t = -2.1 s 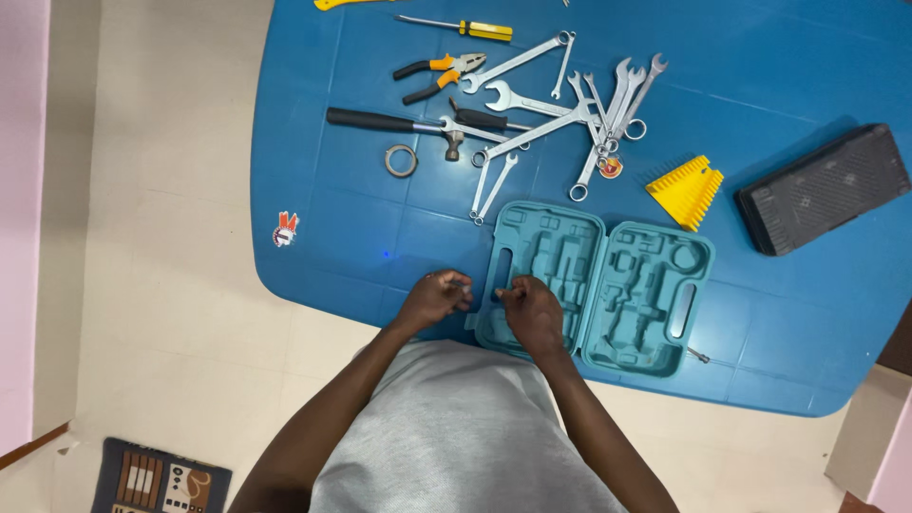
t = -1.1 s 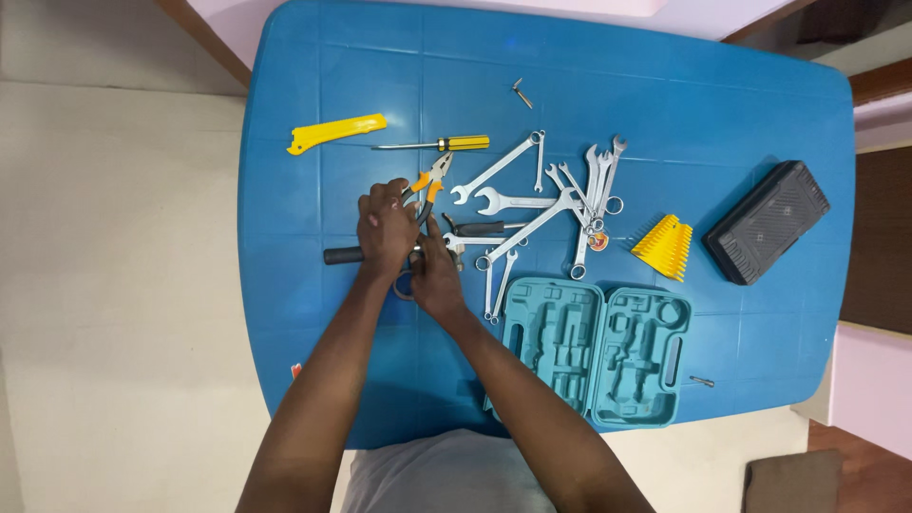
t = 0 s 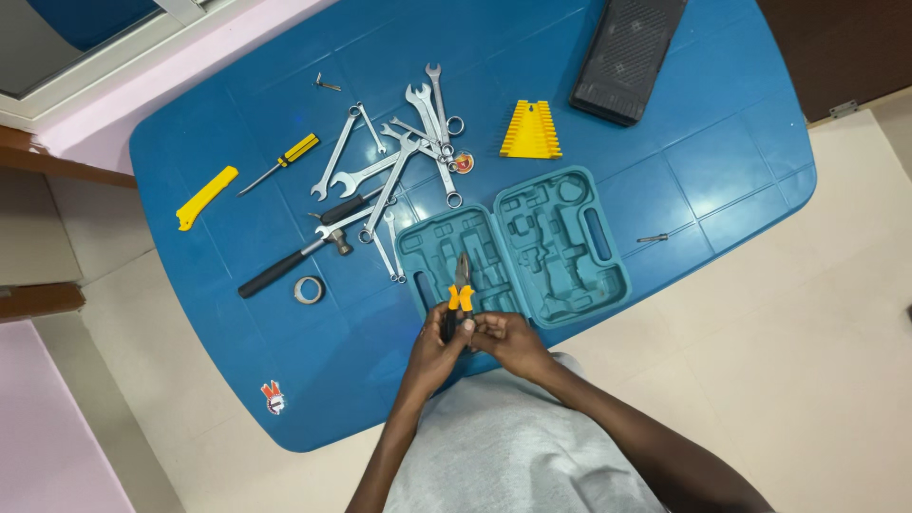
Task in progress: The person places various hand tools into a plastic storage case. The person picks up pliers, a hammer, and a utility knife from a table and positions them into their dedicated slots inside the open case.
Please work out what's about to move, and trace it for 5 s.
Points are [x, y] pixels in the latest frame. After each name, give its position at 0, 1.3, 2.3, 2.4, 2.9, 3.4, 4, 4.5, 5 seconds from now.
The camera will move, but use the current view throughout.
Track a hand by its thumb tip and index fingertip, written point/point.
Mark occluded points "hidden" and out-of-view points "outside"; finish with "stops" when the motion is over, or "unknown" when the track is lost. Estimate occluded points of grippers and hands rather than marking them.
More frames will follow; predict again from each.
yellow and black pliers: [460, 296] [497, 333] [451, 349] [454, 348] [462, 333] [466, 322] [467, 315] [488, 316] [477, 318]
left hand: [469, 320]/[455, 307] [505, 346]/[485, 333] [453, 368]/[454, 348] [452, 369]/[458, 351] [458, 358]/[461, 335] [468, 347]/[467, 323] [472, 348]/[462, 317] [471, 343]/[466, 316] [461, 342]/[453, 313]
right hand: [466, 338]/[460, 329] [517, 361]/[513, 355] [458, 392]/[467, 366] [454, 391]/[463, 365] [460, 368]/[469, 354] [470, 354]/[478, 337] [469, 346]/[477, 331] [490, 340]/[487, 326] [482, 340]/[480, 323]

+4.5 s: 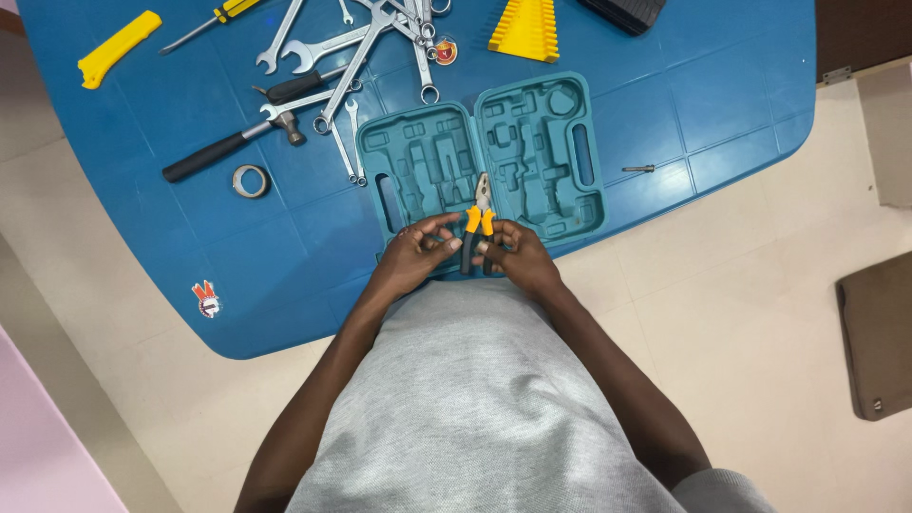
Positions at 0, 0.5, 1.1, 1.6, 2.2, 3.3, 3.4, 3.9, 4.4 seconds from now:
yellow and black pliers: [480, 221] [468, 223] [473, 231] [512, 248] [497, 227] [459, 149] [455, 148] [432, 151] [443, 172]
teal plastic tool case: [480, 171] [480, 171] [477, 180] [477, 178] [440, 154] [420, 189] [427, 189] [438, 209] [420, 207]
left hand: [461, 245]/[456, 219] [451, 243]/[444, 214] [395, 212]/[383, 209] [391, 232]/[390, 232] [404, 268]/[384, 248] [336, 249]/[344, 246] [362, 267]/[366, 265] [406, 290]/[411, 286] [347, 291]/[355, 299]
right hand: [480, 244]/[479, 231] [472, 244]/[471, 228] [481, 247]/[479, 233] [512, 264]/[514, 250] [502, 243]/[503, 226] [474, 136]/[459, 127] [468, 133]/[454, 125] [443, 137]/[430, 128] [460, 175]/[454, 157]

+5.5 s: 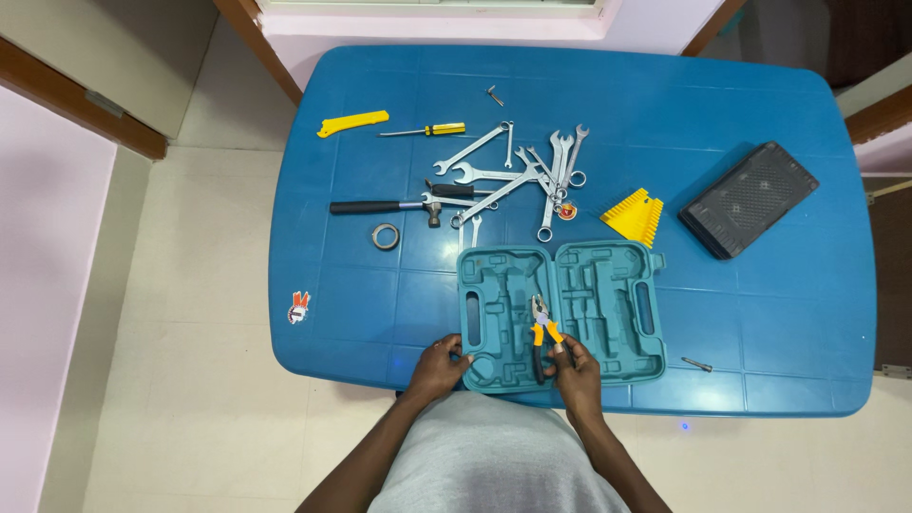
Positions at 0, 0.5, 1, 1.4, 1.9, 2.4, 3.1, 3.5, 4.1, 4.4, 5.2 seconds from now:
left hand: [473, 357]/[465, 347] [481, 348]/[472, 338] [530, 332]/[520, 313] [544, 340]/[530, 315] [539, 338]/[532, 312] [531, 339]/[538, 320] [529, 343]/[537, 313] [509, 354]/[500, 315] [508, 351]/[497, 317] [503, 346]/[496, 320] [364, 229]/[356, 209]
right hand: [555, 347]/[555, 335] [564, 344]/[566, 335] [558, 339]/[556, 330] [557, 335]/[554, 323] [554, 342]/[561, 325] [552, 344]/[551, 328] [542, 350]/[552, 327] [551, 352]/[555, 344] [550, 353]/[553, 347] [537, 345]/[541, 342] [380, 277]/[384, 260]

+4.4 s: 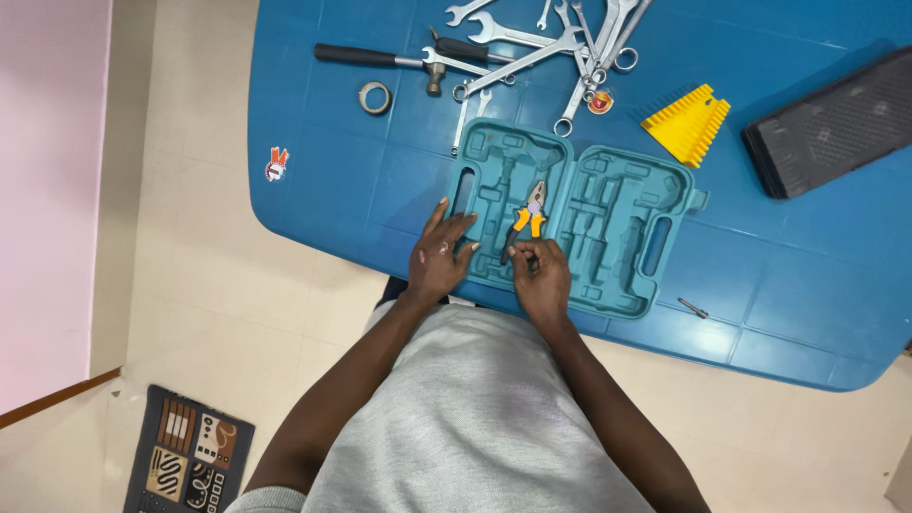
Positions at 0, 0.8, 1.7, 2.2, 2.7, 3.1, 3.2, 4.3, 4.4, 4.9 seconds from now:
claw hammer with black handle: [386, 60] [386, 60] [381, 131] [485, 224] [508, 208] [505, 205] [505, 206] [509, 205] stops
left hand: [474, 245]/[472, 215] [334, 77]/[325, 48] [357, 152]/[348, 136] [470, 258]/[463, 239] [489, 235]/[500, 201] [484, 235]/[505, 213] [483, 236]/[504, 214] [502, 192]/[512, 168] [497, 203]/[510, 170] [486, 265]/[476, 216]
right hand: [511, 251]/[516, 248] [350, 142]/[359, 122] [360, 129]/[377, 133] [469, 233]/[479, 223] [500, 221]/[510, 212] [502, 241]/[505, 216] [499, 241]/[506, 216] [503, 239]/[513, 190] [505, 245]/[514, 195] [505, 278]/[513, 262]

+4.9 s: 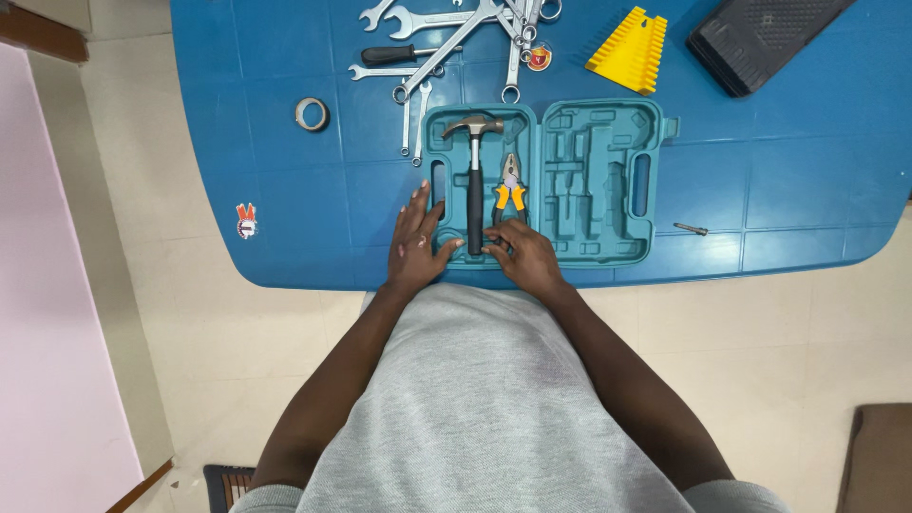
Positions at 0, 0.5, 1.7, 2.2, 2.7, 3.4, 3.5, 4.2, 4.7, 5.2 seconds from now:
yellow utility knife: hidden hidden hidden hidden hidden outside outside outside outside [256, 0]
left hand: [464, 243]/[441, 200] [466, 235]/[442, 203] [453, 237]/[442, 205] [431, 250]/[437, 208] [421, 261]/[434, 210] [428, 252]/[432, 208] [426, 250]/[430, 211] [223, 48]/[215, 32] outside [211, 12]/outside
right hand: [485, 249]/[488, 232] [489, 247]/[491, 234] [486, 232]/[492, 230] [471, 232]/[485, 239] [469, 226]/[488, 237] [432, 229]/[443, 234] [414, 234]/[422, 234] [254, 87]/[249, 67] [228, 7]/outside [227, 44]/[218, 4]

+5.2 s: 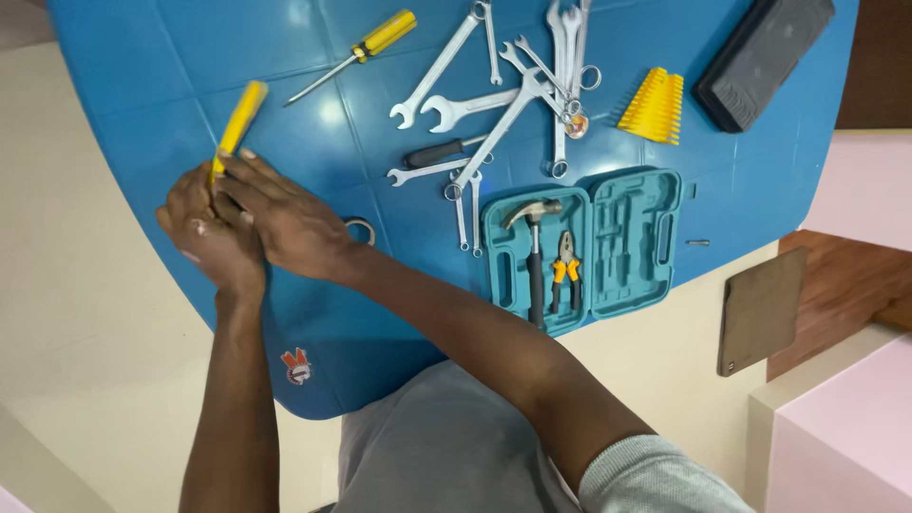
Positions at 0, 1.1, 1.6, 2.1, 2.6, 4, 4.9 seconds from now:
yellow utility knife: [235, 131] [619, 331] [638, 327] [657, 321] [662, 312] [648, 283] [645, 282]
left hand: [214, 186]/[210, 165] [661, 360]/[644, 348] [671, 367]/[652, 352] [694, 363]/[678, 344] [680, 317]/[680, 320] [657, 334]/[670, 295] [677, 320]/[659, 317]
right hand: [246, 219]/[221, 175] [668, 380]/[658, 353] [680, 362]/[669, 346] [689, 355]/[681, 336] [699, 373]/[710, 346] [675, 333]/[687, 321] [683, 340]/[689, 330]

